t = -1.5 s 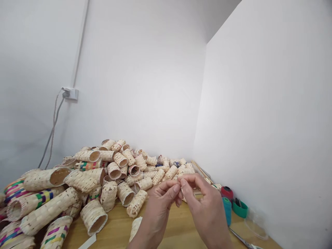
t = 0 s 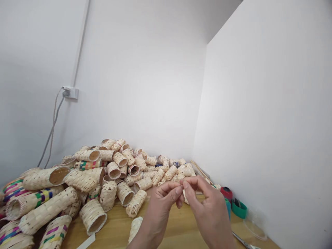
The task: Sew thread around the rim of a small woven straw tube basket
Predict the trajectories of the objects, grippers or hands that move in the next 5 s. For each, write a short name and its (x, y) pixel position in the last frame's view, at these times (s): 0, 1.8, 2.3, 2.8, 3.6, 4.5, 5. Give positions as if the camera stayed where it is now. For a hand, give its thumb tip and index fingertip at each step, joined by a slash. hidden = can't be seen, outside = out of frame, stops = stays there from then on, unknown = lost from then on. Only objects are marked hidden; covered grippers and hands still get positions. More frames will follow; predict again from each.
left hand: (182, 187)/(185, 193) (177, 183)/(177, 185) (176, 183)/(178, 185) (176, 182)/(178, 185) (177, 184)/(180, 190) stops

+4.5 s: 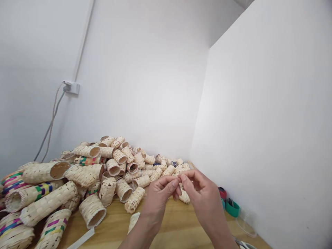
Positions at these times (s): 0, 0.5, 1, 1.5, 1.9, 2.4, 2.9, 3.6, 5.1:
needle with thin clear thread: (179, 178) (180, 178) (181, 178) (182, 179) (181, 186) (183, 193) (177, 191) (195, 186) hidden
left hand: (178, 180)/(181, 186) (180, 180)/(182, 187) (180, 181)/(183, 186) (183, 182)/(185, 188) (181, 184)/(181, 183) (185, 186)/(183, 196) (172, 178)/(167, 187) (185, 197)/(179, 203) unknown
right hand: (181, 175)/(181, 185) (182, 175)/(182, 186) (182, 175)/(182, 186) (184, 175)/(182, 185) (184, 185)/(184, 196) (184, 194)/(183, 204) (190, 205)/(189, 201) (212, 174)/(211, 174) (212, 207)/(207, 203)

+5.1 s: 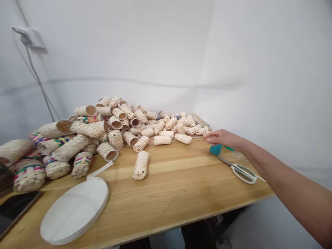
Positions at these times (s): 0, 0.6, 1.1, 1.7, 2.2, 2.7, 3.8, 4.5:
small woven straw tube basket: (141, 165) (141, 165) (145, 152) (149, 151) stops
needle with thin clear thread: hidden hidden hidden (78, 80) (128, 99) (157, 112) hidden hidden
right hand: (206, 141)/(203, 140) (159, 147)/(147, 145) (145, 154)/(144, 147) (82, 111)/(75, 100) (127, 94)/(123, 101) (156, 94)/(156, 100) (219, 92)/(224, 88) (224, 82)/(232, 77)

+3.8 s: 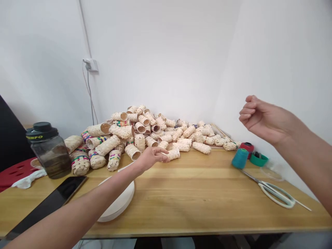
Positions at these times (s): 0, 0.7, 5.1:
right hand: (244, 104)/(250, 100) (249, 95)/(258, 90) unknown

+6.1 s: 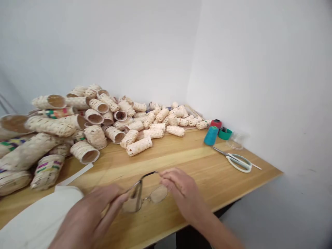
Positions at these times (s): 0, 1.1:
eyeglasses with black temple tips: (145, 194) (162, 190)
left hand: (121, 197)/(119, 198) (150, 183)/(150, 193)

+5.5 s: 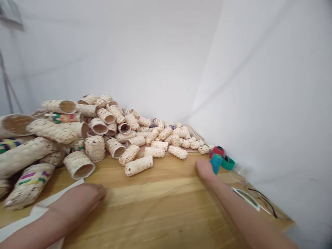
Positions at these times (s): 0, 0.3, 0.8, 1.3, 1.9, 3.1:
needle with thin clear thread: hidden hidden hidden (126, 191) (137, 189) (243, 151)
left hand: (101, 197)/(99, 205) (98, 194)/(100, 199) (104, 199)/(106, 205) (113, 200)/(116, 204) (126, 188)/(125, 193) (245, 157)/(236, 152)
right hand: (193, 164)/(195, 164) (205, 170)/(206, 175) (188, 192)/(179, 185) (129, 199)/(124, 190) (145, 205)/(140, 206) (252, 146)/(248, 153)

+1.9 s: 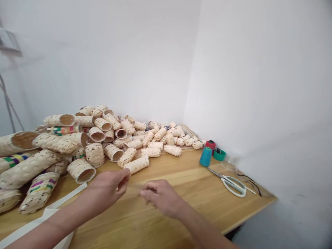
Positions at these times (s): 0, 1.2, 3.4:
needle with thin clear thread: (134, 183) (216, 139) outside
left hand: (124, 183)/(124, 188) (215, 143)/(211, 141) (174, 151)/(171, 154)
right hand: (141, 195)/(137, 197) (223, 134)/(221, 141) unknown

